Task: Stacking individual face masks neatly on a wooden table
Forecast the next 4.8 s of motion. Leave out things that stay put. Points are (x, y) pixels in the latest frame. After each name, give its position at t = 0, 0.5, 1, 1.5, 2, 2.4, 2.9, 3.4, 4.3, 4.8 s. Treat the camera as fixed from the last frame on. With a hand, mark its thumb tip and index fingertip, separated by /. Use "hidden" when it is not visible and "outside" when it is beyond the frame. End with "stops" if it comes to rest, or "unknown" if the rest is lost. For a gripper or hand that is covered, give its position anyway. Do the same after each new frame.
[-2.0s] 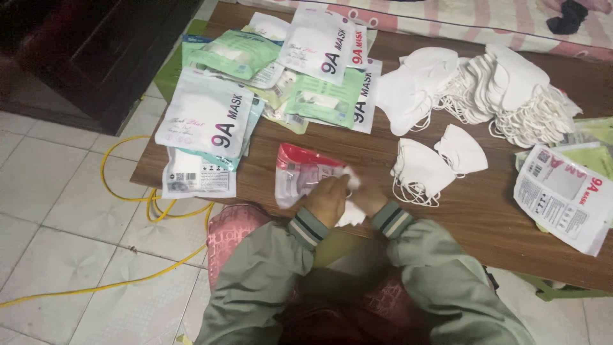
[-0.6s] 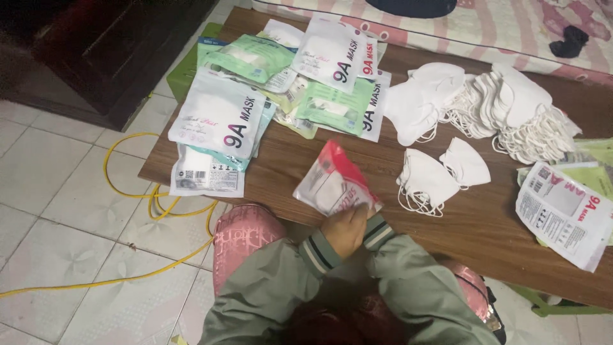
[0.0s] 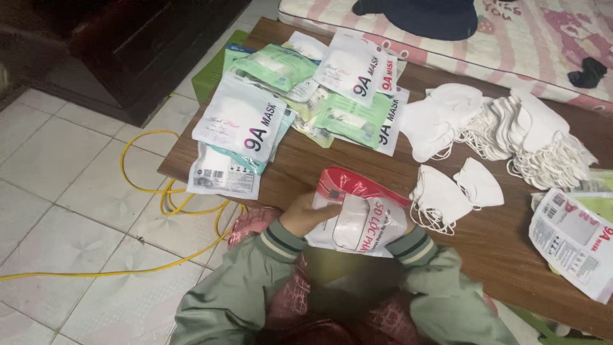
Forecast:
red and white 5D mask bag: (360, 215) (241, 123) (250, 114) (250, 114) (286, 143) (258, 114) (250, 109) stops
stack of white face masks: (440, 197) (440, 197) (440, 197) (440, 197) (433, 202) (431, 199) (431, 201) (407, 202) (381, 199) (384, 203)
left hand: (345, 211)/(344, 197) (233, 144)/(244, 130) (326, 183)/(337, 143) (373, 208)/(377, 195) (338, 192)/(333, 174) (315, 161)/(299, 143) (310, 145)/(297, 128) (355, 195)/(353, 182) (366, 181)/(371, 182) (362, 170)/(366, 177)
right hand: (386, 184)/(371, 186) (426, 177)/(415, 179) outside/(487, 330) (427, 245)/(424, 230) (430, 205)/(446, 185) (428, 204)/(444, 184) (426, 205)/(442, 182) (409, 203)/(417, 184) (391, 185)/(395, 178) (394, 185)/(396, 180)

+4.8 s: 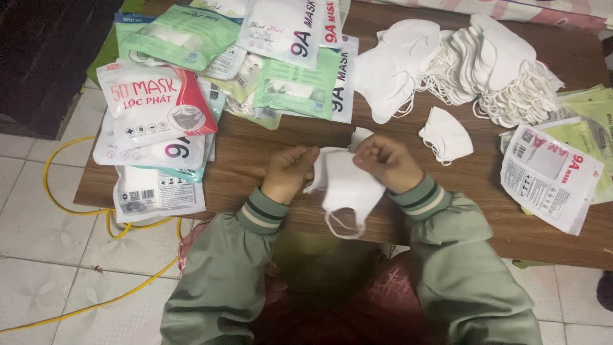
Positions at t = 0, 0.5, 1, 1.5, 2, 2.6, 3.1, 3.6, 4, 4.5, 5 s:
stack of white face masks: (347, 182) (339, 180) (315, 164) (310, 161) (324, 176) (329, 175) (316, 163) (312, 163) (330, 175) (321, 164) (321, 164)
left hand: (315, 149)/(321, 155) (326, 159)/(330, 156) (301, 148)/(306, 144) (296, 145)/(299, 140) (316, 153)/(321, 149) (322, 158)/(320, 135) (304, 155)/(312, 150) (307, 155)/(311, 148) (329, 166)/(326, 160) (309, 153)/(311, 153) (310, 154)/(311, 154)
right hand: (353, 161)/(355, 155) (342, 165)/(347, 151) (369, 161)/(378, 138) (375, 139)/(372, 132) (342, 161)/(342, 157) (335, 169)/(338, 161) (361, 162)/(373, 141) (373, 148)/(374, 141) (342, 175)/(344, 167) (369, 155)/(378, 137) (371, 162)/(379, 138)

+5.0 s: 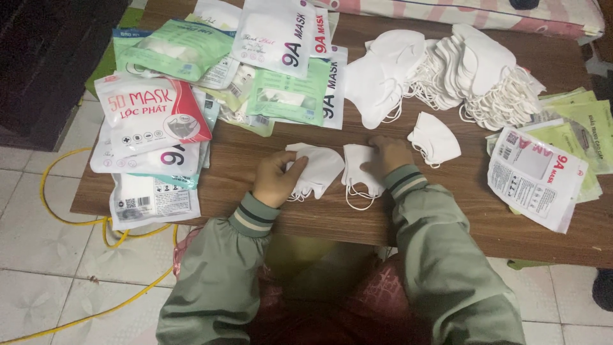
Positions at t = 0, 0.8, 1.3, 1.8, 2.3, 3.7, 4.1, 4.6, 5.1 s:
stack of white face masks: (315, 169) (307, 164) (326, 183) (305, 163) (308, 167) (318, 169) (320, 171) (318, 170) (313, 168)
small pile of white face masks: (435, 139) (435, 139) (435, 139) (435, 139) (435, 139) (433, 134) (399, 149) (398, 156) (413, 153)
left hand: (305, 159)/(306, 159) (297, 156)/(299, 155) (312, 163)/(316, 167) (302, 158)/(300, 157) (301, 159)/(300, 158) (302, 157)/(302, 157) stops
right hand: (364, 166)/(372, 143) (355, 155)/(357, 153) (330, 170)/(330, 166) (363, 149)/(373, 140) (366, 157)/(372, 143) (399, 137)/(408, 132) (393, 151)/(417, 123) (412, 143)/(415, 142) (353, 153)/(354, 146)

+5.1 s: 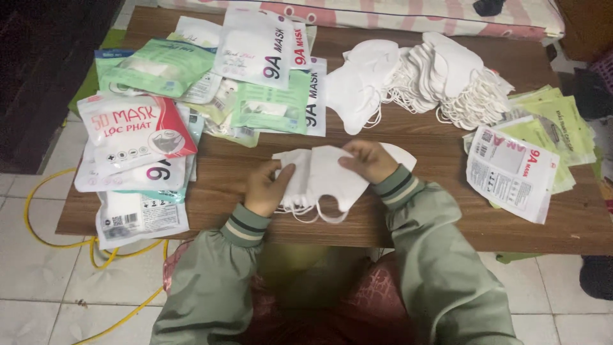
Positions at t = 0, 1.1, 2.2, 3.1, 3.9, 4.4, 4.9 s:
stack of white face masks: (300, 178) (301, 179) (291, 168) (312, 168) (319, 192) (309, 170) (309, 170)
small pile of white face masks: (395, 159) (382, 161) hidden hidden hidden hidden hidden
left hand: (291, 167)/(291, 167) (290, 169)/(287, 168) (273, 157)/(266, 150) (290, 158)/(295, 149) (321, 184)/(318, 175) (296, 155)/(304, 158) (296, 157)/(304, 160)
right hand: (337, 161)/(337, 155) (384, 159)/(392, 151) (329, 160)/(319, 142) (313, 177)/(314, 168) (322, 177)/(320, 162) (335, 167)/(326, 147) (332, 163)/(327, 154)

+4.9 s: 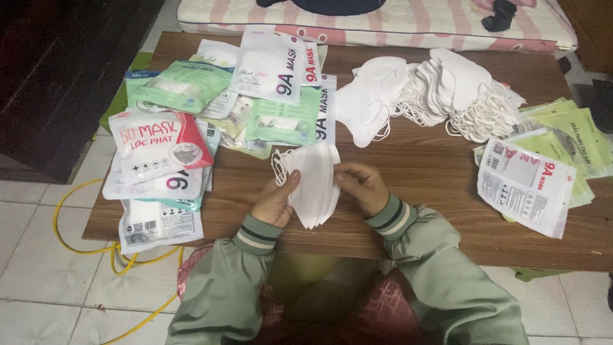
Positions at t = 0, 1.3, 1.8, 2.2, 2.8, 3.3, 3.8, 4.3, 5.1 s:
white bag with red 9A MASK lettering: (526, 187) (526, 187) (526, 187) (526, 187) (526, 187) (526, 187) (526, 187) (526, 187) (447, 176)
left hand: (299, 169)/(306, 172) (297, 168)/(306, 170) (299, 172)/(305, 173) (300, 171)/(306, 173) (301, 172)/(307, 174) (301, 171)/(308, 173) (309, 175)/(311, 174) (309, 185)/(294, 172) (313, 183)/(301, 168)
right hand: (333, 176)/(329, 167) (329, 185)/(331, 152) (337, 175)/(330, 164) (336, 172)/(330, 162) (335, 176)/(334, 156) (334, 174)/(330, 160) (330, 178)/(341, 138) (381, 163)/(382, 152) (403, 176)/(405, 167)

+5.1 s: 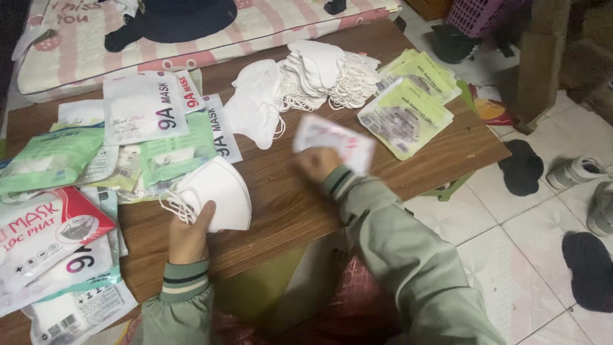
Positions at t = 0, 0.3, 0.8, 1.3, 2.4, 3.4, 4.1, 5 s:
white bag with red 9A MASK lettering: (334, 146) (252, 205) (212, 221) (209, 231) (209, 225) (210, 232) (243, 219) (89, 132)
stack of white face masks: (216, 195) (225, 199) (273, 160) (247, 189) (255, 184) (242, 212) hidden hidden
left hand: (217, 202)/(203, 193) (232, 203)/(217, 195) (254, 214)/(229, 197) (265, 224)/(239, 206) (257, 236)/(252, 220) (240, 223)/(234, 220) (205, 220)/(166, 202) (219, 211)/(210, 192)
right hand: (304, 160)/(304, 152) (248, 201)/(242, 196) (268, 157)/(274, 153) (243, 187)/(244, 180) (249, 182)/(252, 172) (235, 218)/(237, 200) (252, 224)/(245, 216) (264, 146)/(266, 137)

